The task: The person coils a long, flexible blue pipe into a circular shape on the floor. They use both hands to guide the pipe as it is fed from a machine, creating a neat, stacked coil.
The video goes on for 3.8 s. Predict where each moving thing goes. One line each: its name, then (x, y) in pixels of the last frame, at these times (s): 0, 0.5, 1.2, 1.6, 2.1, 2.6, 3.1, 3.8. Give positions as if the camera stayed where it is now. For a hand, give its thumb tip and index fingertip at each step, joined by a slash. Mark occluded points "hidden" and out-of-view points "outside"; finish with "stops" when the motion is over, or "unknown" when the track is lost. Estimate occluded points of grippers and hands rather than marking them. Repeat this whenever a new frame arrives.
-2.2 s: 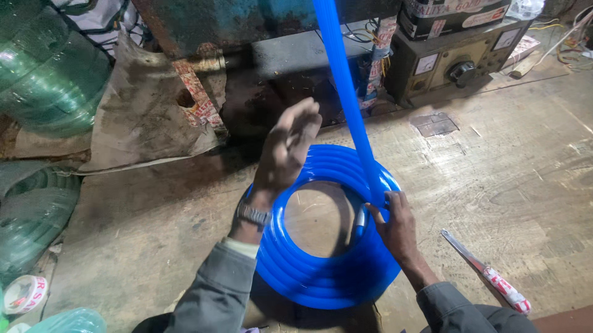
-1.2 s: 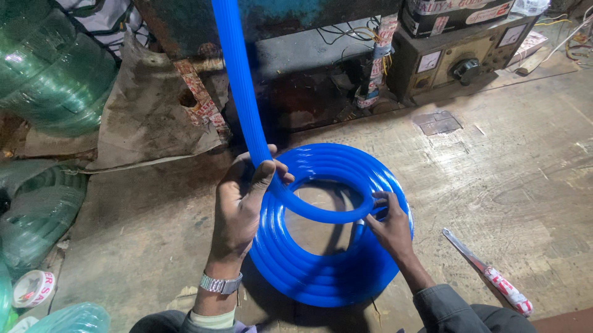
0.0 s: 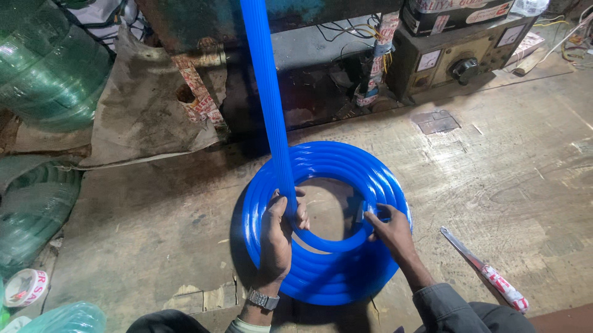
long blue flexible pipe: (324, 160) (323, 159) (322, 159) (319, 159) (317, 157) stops
left hand: (283, 198)/(304, 196) (289, 198)/(299, 200) (266, 183)/(251, 175) (263, 193)/(256, 186) (258, 195)/(259, 190) (260, 192)/(264, 188) (264, 194)/(266, 198) (264, 197)/(254, 184)
right hand: (363, 211)/(375, 204) (366, 212)/(378, 202) (364, 212)/(378, 201) (365, 215)/(378, 201) (362, 215)/(375, 203) (366, 215)/(373, 201) (321, 265)/(319, 245) (326, 263)/(318, 250)

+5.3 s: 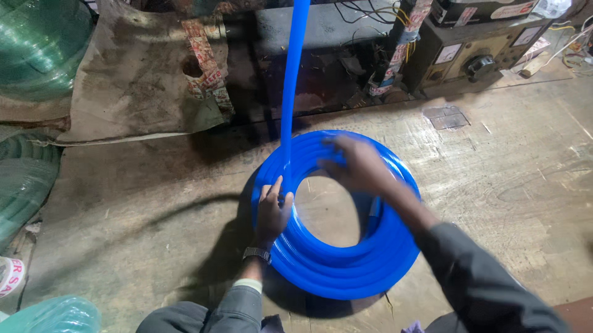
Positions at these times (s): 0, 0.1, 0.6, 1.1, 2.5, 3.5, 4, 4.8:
long blue flexible pipe: (315, 151) (333, 149) (335, 148) (338, 149) (343, 151) (342, 150) (343, 150) (350, 150)
left hand: (289, 193)/(279, 177) (290, 194)/(281, 177) (291, 193)/(282, 176) (290, 193)/(291, 179) stops
right hand: (323, 166)/(322, 145) (311, 103)/(316, 87) outside (390, 11)/outside (415, 103)/(441, 96) (410, 138)/(432, 134) (411, 152)/(431, 146) (416, 172)/(434, 167)

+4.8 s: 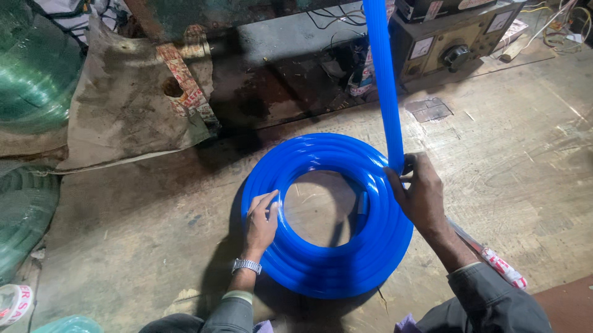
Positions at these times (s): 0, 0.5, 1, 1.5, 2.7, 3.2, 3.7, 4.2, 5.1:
long blue flexible pipe: (324, 152) (325, 151) (330, 152) (347, 154) (334, 155) (330, 156) (328, 157) (326, 155) (322, 157)
left hand: (274, 203)/(278, 189) (274, 197)/(279, 189) (334, 86)/(324, 54) (372, 62)/(347, 49) (308, 163)/(318, 159) (318, 189)/(327, 197) (334, 207)/(325, 231) (334, 213)/(323, 244) (309, 214)/(304, 241)
right hand: (387, 167)/(403, 161) (385, 181)/(402, 177) (375, 200)/(392, 193) (364, 209)/(376, 201) (395, 200)/(383, 186) (385, 198)/(395, 187) (387, 200)/(392, 187) (378, 211)/(385, 193) (375, 219)/(383, 193)

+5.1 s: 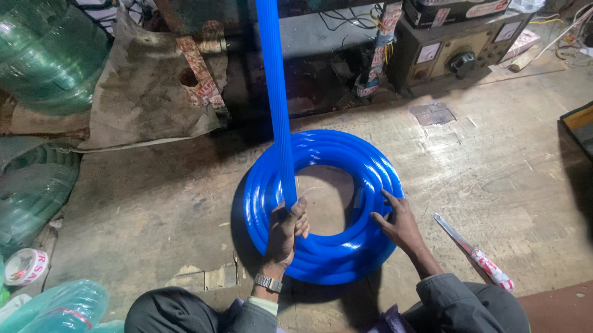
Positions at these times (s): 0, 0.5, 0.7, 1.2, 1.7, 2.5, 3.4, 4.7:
long blue flexible pipe: (323, 148) (325, 146) (323, 147) (323, 147) (321, 146) (320, 146) (318, 145) (302, 138)
left hand: (306, 197)/(300, 221) (300, 198)/(292, 222) (297, 199)/(289, 221) (292, 199)/(288, 222) (267, 184)/(269, 174) (265, 185)/(259, 192) (269, 187)/(262, 188) (272, 189)/(263, 176)
right hand: (371, 213)/(382, 188) (370, 219)/(384, 190) (371, 230)/(380, 199) (337, 263)/(335, 247) (338, 250)/(332, 241) (325, 255)/(317, 241) (309, 250)/(293, 233) (249, 38)/(261, 2)

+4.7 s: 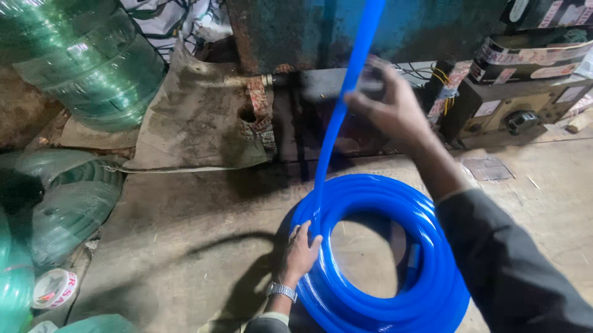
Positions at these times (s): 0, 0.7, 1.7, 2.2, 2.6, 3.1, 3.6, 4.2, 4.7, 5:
long blue flexible pipe: (369, 192) (369, 194) (374, 197) (377, 197) (377, 196) (379, 197) (381, 197) stops
left hand: (320, 236)/(308, 220) (320, 236)/(316, 214) (319, 237)/(322, 221) (319, 233)/(321, 221) (319, 236)/(321, 222) (319, 236)/(323, 222) (318, 235)/(322, 222) (320, 236)/(324, 222) (321, 236)/(324, 223) (322, 243)/(323, 229)
right hand: (346, 96)/(358, 60) (399, 76)/(412, 56) (440, 115)/(463, 94) (438, 135)/(457, 119) (455, 151)/(469, 137) (454, 160)/(470, 147) (446, 177)/(460, 166) (446, 190)/(458, 178) (451, 203)/(460, 192) (450, 213)/(464, 199)

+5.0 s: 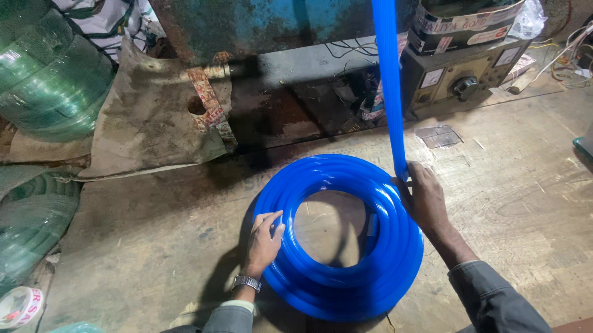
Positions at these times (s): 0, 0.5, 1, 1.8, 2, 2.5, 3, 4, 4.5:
long blue flexible pipe: (335, 172) (339, 174) (359, 179) (363, 179) (360, 178) (360, 179) (353, 179) stops
left hand: (281, 224)/(282, 210) (290, 196)/(293, 190) (413, 89)/(370, 56) (343, 137)/(353, 121) (321, 156)/(343, 141) (359, 177)/(367, 183) (382, 189)/(393, 195) (394, 216)/(396, 242) (391, 230)/(390, 256)
right hand: (392, 179)/(402, 165) (394, 201)/(406, 184) (384, 221)/(392, 205) (389, 225)/(386, 205) (386, 225)/(383, 203) (416, 201)/(407, 194) (402, 214)/(406, 203) (402, 223)/(403, 213) (399, 213)/(393, 210)

